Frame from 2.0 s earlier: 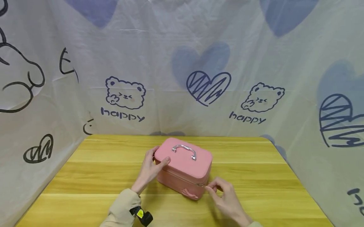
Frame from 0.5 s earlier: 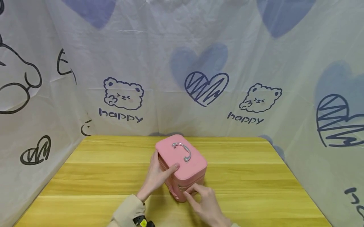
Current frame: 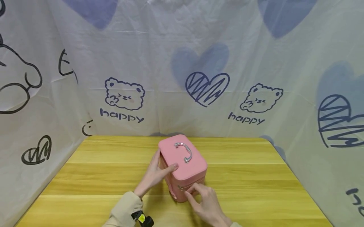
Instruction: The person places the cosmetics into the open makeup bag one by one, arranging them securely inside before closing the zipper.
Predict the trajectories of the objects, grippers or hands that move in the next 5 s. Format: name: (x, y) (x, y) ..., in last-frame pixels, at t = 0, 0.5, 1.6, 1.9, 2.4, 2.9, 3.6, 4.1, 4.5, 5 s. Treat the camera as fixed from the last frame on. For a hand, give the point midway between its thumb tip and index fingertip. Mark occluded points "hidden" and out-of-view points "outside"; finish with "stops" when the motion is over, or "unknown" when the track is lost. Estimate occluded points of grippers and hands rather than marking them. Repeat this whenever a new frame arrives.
left hand: (169, 151) (168, 151) (170, 150) (170, 151) (172, 156) (174, 160) (169, 156) stops
right hand: (185, 190) (191, 189) (208, 182) (208, 183) (207, 182) (205, 186) (195, 187) (191, 188) (192, 187) (198, 184)

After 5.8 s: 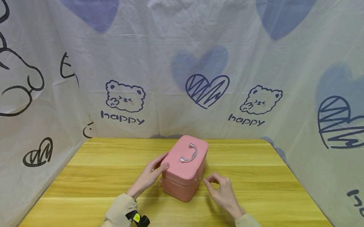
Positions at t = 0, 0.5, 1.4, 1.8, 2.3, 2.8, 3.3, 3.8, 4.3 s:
left hand: (168, 155) (168, 155) (168, 155) (169, 156) (170, 160) (171, 164) (166, 152) (166, 150) (166, 156)
right hand: (202, 178) (201, 180) (198, 168) (196, 169) (197, 165) (200, 163) (204, 162) (204, 166) (213, 162)

